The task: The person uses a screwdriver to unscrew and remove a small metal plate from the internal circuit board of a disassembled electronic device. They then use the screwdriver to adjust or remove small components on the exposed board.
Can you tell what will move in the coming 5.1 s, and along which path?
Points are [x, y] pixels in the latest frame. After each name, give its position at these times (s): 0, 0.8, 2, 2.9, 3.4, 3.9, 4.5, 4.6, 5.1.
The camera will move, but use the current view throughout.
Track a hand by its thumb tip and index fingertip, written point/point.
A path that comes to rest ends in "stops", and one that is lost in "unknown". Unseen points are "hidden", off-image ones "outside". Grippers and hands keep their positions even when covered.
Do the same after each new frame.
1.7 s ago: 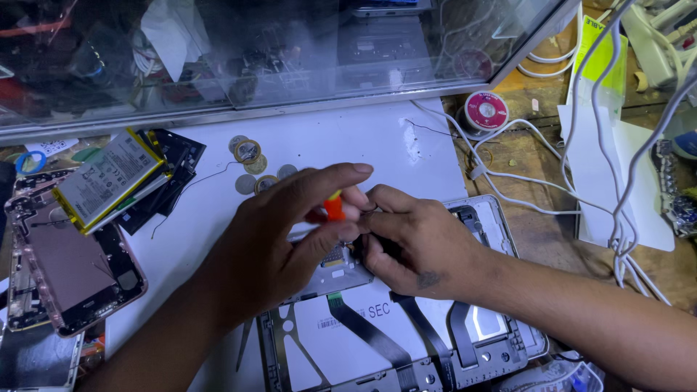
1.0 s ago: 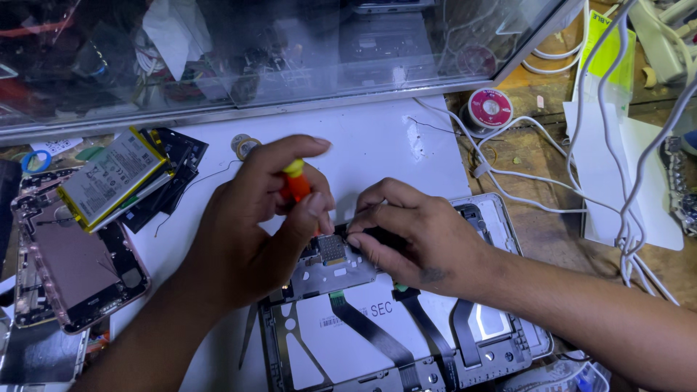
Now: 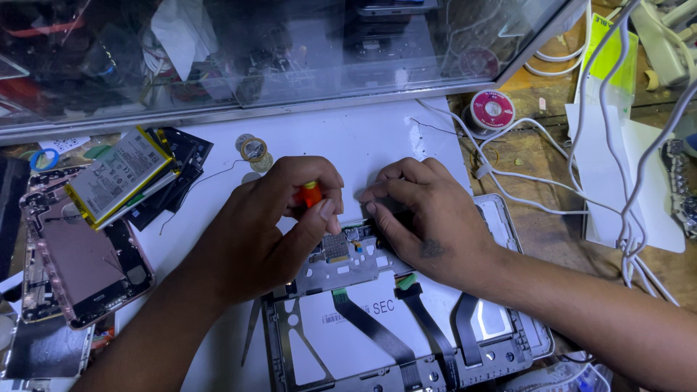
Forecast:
red and yellow screwdriver: [313, 197] [318, 217] [318, 210] [314, 223] [311, 230] [308, 237] [306, 223] [294, 208] [299, 208]
left hand: [329, 208]/[329, 183] [339, 231]/[341, 210] [321, 229]/[343, 185] [333, 250]/[340, 202] [307, 233]/[328, 195] [328, 265]/[341, 209] [327, 242]/[328, 196] [312, 218]/[313, 182] [314, 215]/[310, 186]
right hand: [375, 212]/[367, 199] [376, 210]/[368, 196] [353, 278]/[356, 252] [352, 261]/[348, 224] [347, 268]/[344, 231] stops

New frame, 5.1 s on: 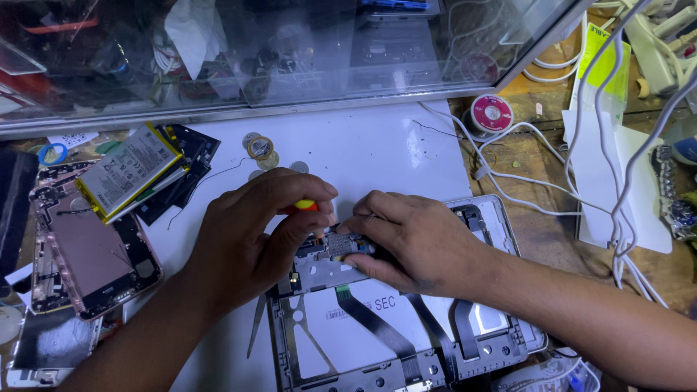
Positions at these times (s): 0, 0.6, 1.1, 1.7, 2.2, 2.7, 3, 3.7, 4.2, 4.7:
red and yellow screwdriver: [310, 209] [309, 209] [312, 213] [327, 228] [331, 233] [305, 215] [288, 199] [284, 227] [294, 237] [304, 243]
small perforated metal plate: [340, 245] [340, 245] [340, 245] [340, 245] [340, 245] [342, 242] [343, 242] [355, 228] [354, 232] [361, 237]
left hand: [324, 216]/[322, 188] [327, 218]/[324, 196] [329, 223]/[323, 200] [321, 244]/[345, 205] [320, 246]/[349, 203] [325, 222]/[324, 188] [306, 204]/[313, 187] [340, 237]/[333, 228] [341, 245]/[337, 237] [343, 237]/[340, 221]
right hand: [353, 267]/[349, 230] [352, 267]/[351, 232] [353, 267]/[350, 232] [354, 265]/[353, 230] [355, 267]/[353, 228] [354, 264]/[351, 229] [354, 263]/[349, 227] [363, 250]/[368, 214] [365, 247]/[372, 220] [364, 261]/[364, 218]

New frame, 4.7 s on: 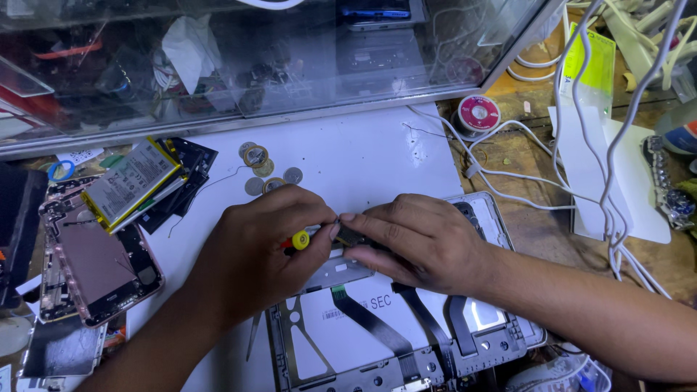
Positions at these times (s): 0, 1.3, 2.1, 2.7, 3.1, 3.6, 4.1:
red and yellow screwdriver: [293, 243] [306, 233] [304, 238] [319, 243] [318, 255] [311, 261] [306, 256]
small perforated metal plate: [348, 234] [355, 201] [330, 251] [333, 248] stops
left hand: [331, 236]/[328, 219] [300, 237]/[315, 213] [319, 240]/[326, 233] [324, 244]/[338, 231] [322, 256]/[337, 237] [312, 261]/[335, 235] [328, 258]/[334, 239]
right hand: [353, 259]/[350, 215] [361, 224]/[353, 178] [373, 238]/[358, 215] [381, 235]/[365, 226] [374, 245]/[368, 239] [352, 271]/[364, 242] [350, 266]/[353, 233]

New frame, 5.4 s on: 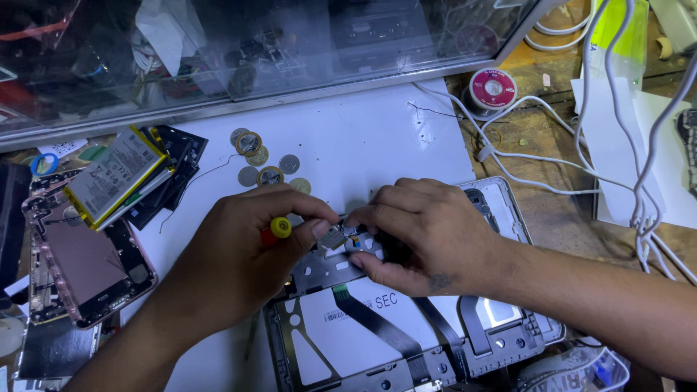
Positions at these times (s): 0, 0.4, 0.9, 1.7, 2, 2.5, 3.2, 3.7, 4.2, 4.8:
red and yellow screwdriver: [273, 232] [272, 227] [284, 233] [302, 243] [305, 248] [305, 248] [304, 251] [295, 249] [294, 259] [293, 274]
left hand: [326, 229]/[331, 228] [324, 241]/[320, 212] [322, 242]/[320, 230] [328, 238]/[329, 229] [332, 245]/[331, 233] [331, 251]/[326, 235] [337, 266]/[323, 241] [330, 266]/[320, 237] [323, 273]/[318, 241] [327, 281]/[327, 250]
right hand: [361, 262]/[356, 227] [368, 240]/[361, 226] [371, 257]/[359, 219] [371, 255]/[356, 226] [370, 253]/[359, 228] [369, 257]/[367, 235] [364, 260]/[362, 230] [363, 256]/[346, 231] [365, 251]/[343, 220] [356, 241]/[340, 214]

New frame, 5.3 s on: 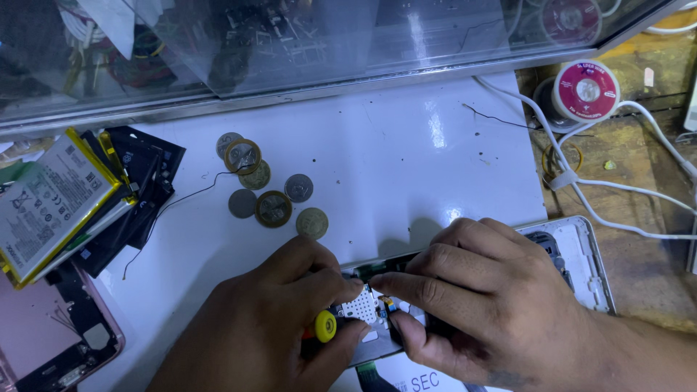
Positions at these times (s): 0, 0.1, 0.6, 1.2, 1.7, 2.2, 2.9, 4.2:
red and yellow screwdriver: [318, 328] [318, 328] [319, 327] [268, 312] [172, 340] [253, 283] [246, 203] [243, 197]
small perforated metal plate: [360, 307] [361, 306] [362, 304] [352, 298] [351, 297] [351, 301] [350, 306] [342, 280]
left hand: [361, 336]/[351, 297] [361, 337]/[353, 300] [358, 335]/[353, 298] [330, 274]/[324, 251] [237, 267]/[228, 259] [328, 305]/[282, 248] [259, 208]/[218, 188] [270, 191]/[229, 139]
right hand: [402, 314]/[382, 284] [400, 315]/[380, 282] [402, 313]/[383, 283] [405, 342]/[376, 310] [405, 335]/[355, 301] [403, 346]/[386, 325] [416, 354]/[373, 317] [380, 311]/[383, 303]

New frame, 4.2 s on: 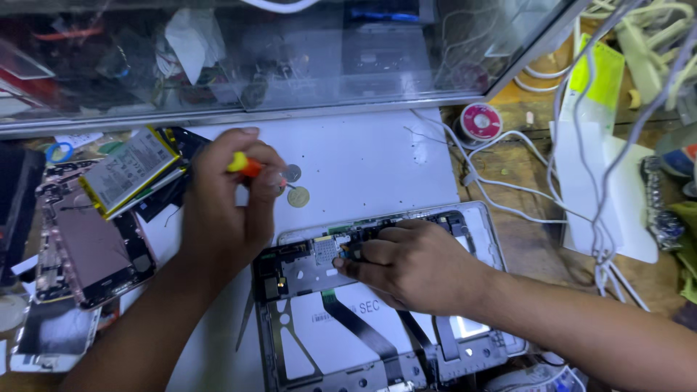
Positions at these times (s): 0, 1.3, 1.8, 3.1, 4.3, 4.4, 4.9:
red and yellow screwdriver: [256, 171] [292, 172] [296, 172] [270, 205] [268, 205] [268, 203] [287, 237]
left hand: [275, 170]/[251, 129] [304, 171]/[291, 132] [304, 165]/[298, 137] [278, 201]/[274, 179] [277, 198]/[271, 182] [280, 195]/[275, 174] [310, 245]/[292, 213]
right hand: [356, 276]/[358, 270] [367, 289]/[349, 280] [366, 282]/[343, 267] [363, 291]/[339, 275] [365, 292]/[335, 274] [366, 293]/[334, 272] [366, 292]/[342, 276]

